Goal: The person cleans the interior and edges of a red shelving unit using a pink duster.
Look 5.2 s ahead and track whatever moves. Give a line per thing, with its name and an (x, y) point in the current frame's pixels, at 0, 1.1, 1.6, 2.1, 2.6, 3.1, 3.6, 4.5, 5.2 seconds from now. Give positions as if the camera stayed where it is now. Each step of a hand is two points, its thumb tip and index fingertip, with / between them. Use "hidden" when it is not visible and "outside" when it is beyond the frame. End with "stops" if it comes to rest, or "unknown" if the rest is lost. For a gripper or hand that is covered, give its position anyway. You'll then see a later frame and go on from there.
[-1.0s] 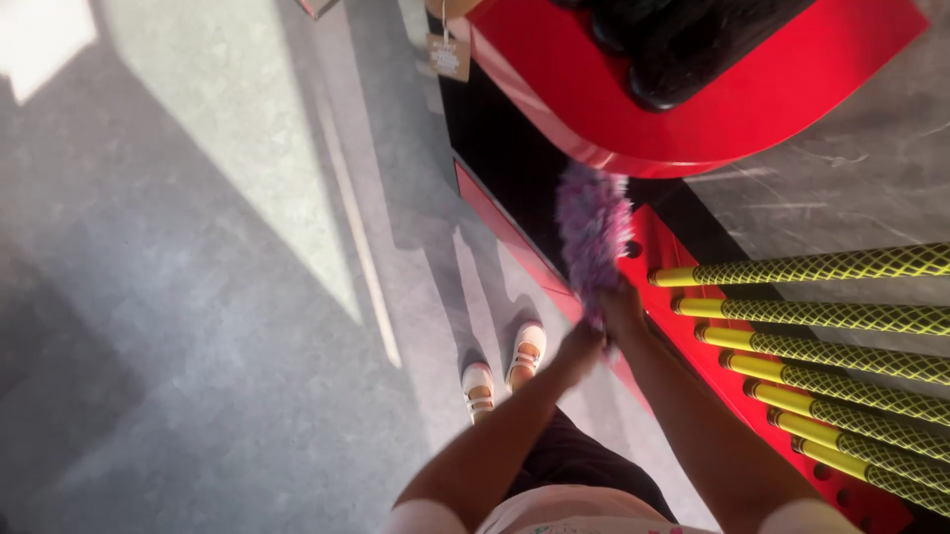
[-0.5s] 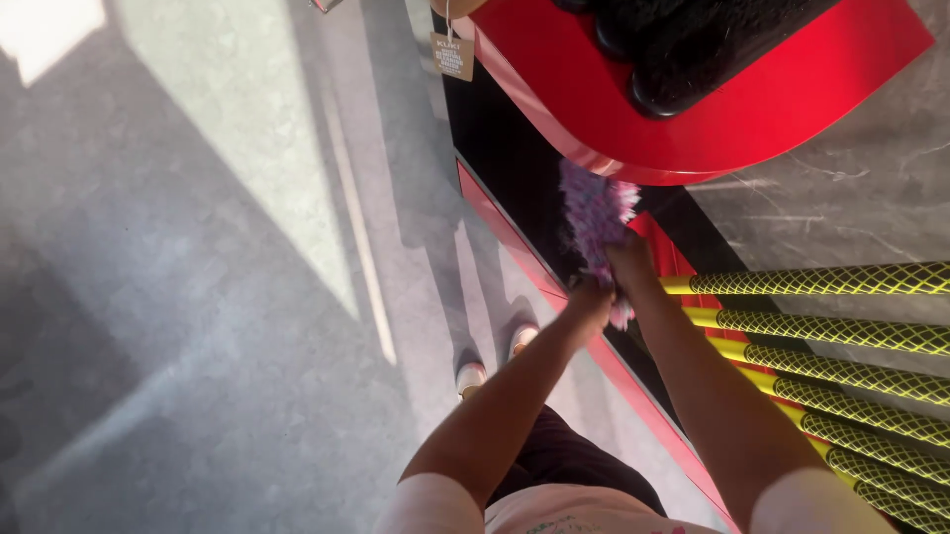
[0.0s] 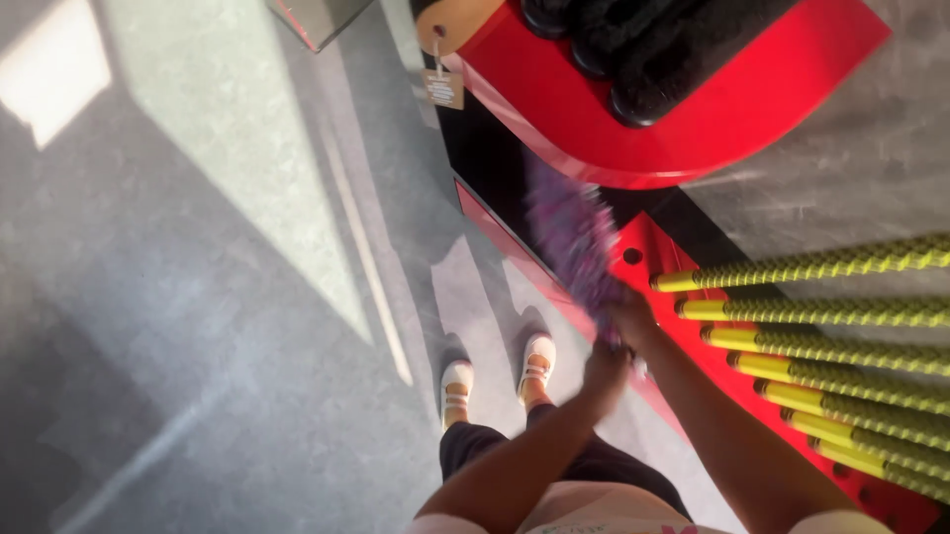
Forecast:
pink fluffy duster: (574, 245) (494, 355) outside (706, 524) (788, 530) (733, 530) outside outside outside
left hand: (620, 340)/(618, 339) (542, 477)/(543, 475) outside outside outside outside outside outside outside
right hand: (593, 303)/(586, 285) (524, 426)/(524, 404) outside outside outside outside outside outside outside

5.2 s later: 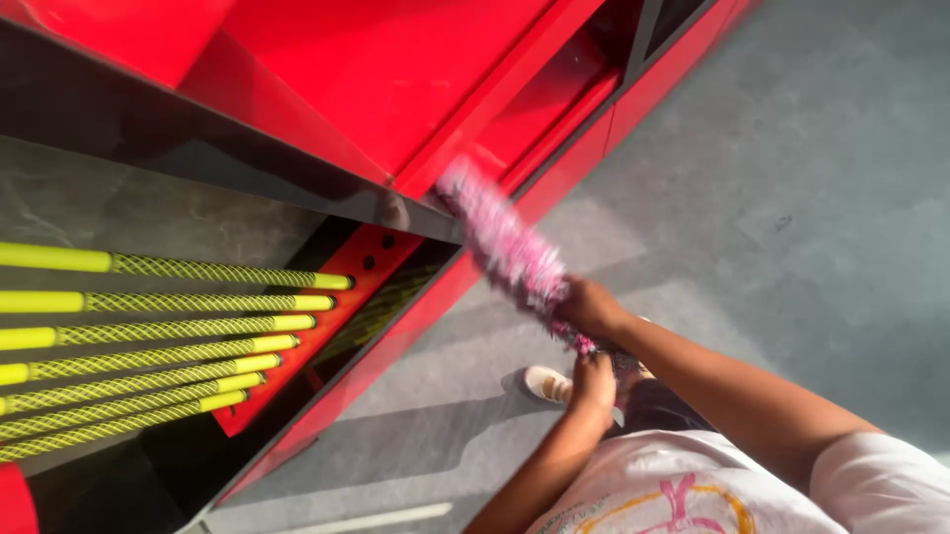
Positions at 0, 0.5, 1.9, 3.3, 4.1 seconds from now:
pink fluffy duster: (511, 252) (533, 228) (535, 147) (621, 155) (524, 224)
left hand: (605, 350)/(610, 343) (617, 319)/(624, 317) (567, 234)/(567, 227) (692, 266)/(697, 270) (660, 256)/(663, 249)
right hand: (564, 309)/(572, 274) (578, 276)/(580, 251) (540, 179)/(552, 153) (641, 222)/(635, 210) (602, 247)/(587, 237)

